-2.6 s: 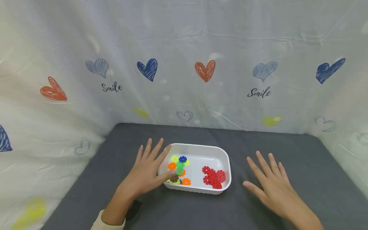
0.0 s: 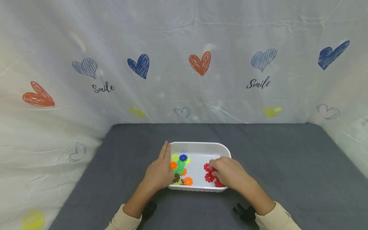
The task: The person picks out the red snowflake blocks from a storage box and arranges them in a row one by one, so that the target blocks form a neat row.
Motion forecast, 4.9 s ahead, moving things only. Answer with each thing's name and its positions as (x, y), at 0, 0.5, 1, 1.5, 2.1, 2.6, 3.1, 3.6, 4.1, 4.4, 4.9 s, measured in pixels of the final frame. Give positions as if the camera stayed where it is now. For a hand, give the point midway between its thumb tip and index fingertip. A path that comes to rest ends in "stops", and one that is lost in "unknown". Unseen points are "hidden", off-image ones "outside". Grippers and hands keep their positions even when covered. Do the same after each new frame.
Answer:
red snowflake block: hidden (214, 170) (220, 162) (221, 158) (234, 151) (238, 151) (237, 157) (236, 158) (237, 157) (238, 158) (236, 160)
right hand: (212, 175) (212, 172) (215, 165) (221, 157) (235, 149) (237, 149) (237, 155) (233, 161) (236, 160) (236, 161) (233, 160)

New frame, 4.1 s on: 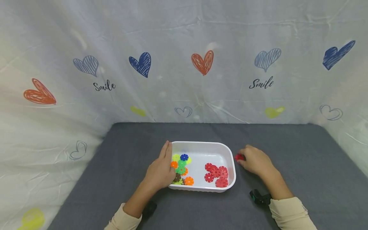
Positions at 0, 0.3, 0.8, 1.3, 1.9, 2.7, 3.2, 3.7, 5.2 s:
right hand: (237, 160) (237, 161) (234, 160) (219, 163) (212, 186) (211, 165) (207, 163) (207, 163) (210, 163)

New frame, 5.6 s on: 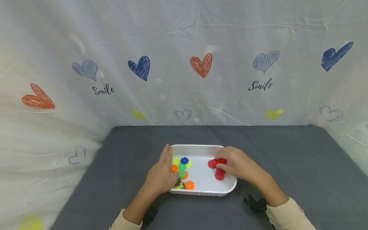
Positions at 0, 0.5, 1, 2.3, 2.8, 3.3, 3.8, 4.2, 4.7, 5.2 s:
red snowflake block: (221, 162) (226, 159) (236, 154) (246, 161) stops
right hand: (215, 164) (222, 161) (233, 158) (242, 164) (243, 164) (240, 157) (213, 168) (215, 171) (217, 169) (215, 163)

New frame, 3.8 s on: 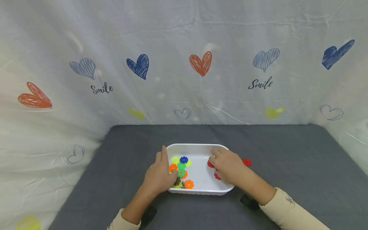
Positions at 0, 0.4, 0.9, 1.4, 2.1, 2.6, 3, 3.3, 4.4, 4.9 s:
red snowflake block: hidden hidden hidden (215, 161) (230, 156) (243, 154) (251, 157) (257, 162) stops
right hand: (213, 168) (215, 170) (216, 168) (214, 163) (232, 155) (245, 153) (253, 156) (258, 159) (253, 162) (227, 164)

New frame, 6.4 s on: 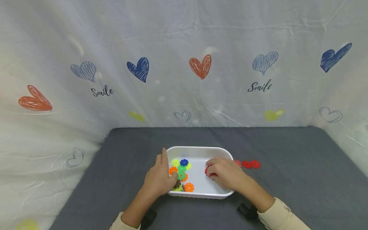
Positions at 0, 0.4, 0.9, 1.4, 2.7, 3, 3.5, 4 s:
red snowflake block: hidden hidden hidden (215, 165) (236, 157) (244, 156) (255, 155) (267, 161)
right hand: (208, 177) (206, 177) (207, 167) (208, 168) (239, 156) (247, 155) (257, 154) (269, 158)

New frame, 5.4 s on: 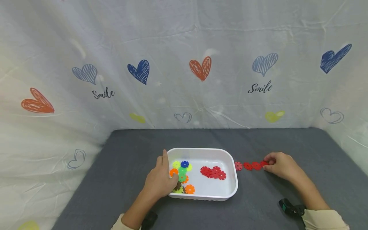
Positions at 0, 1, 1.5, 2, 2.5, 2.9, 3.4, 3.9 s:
red snowflake block: hidden hidden hidden (215, 180) (212, 176) (215, 174) (216, 165) (214, 164)
right hand: (264, 165) (206, 172) (217, 182) (218, 182) (214, 177) (212, 177) (215, 165) (215, 166)

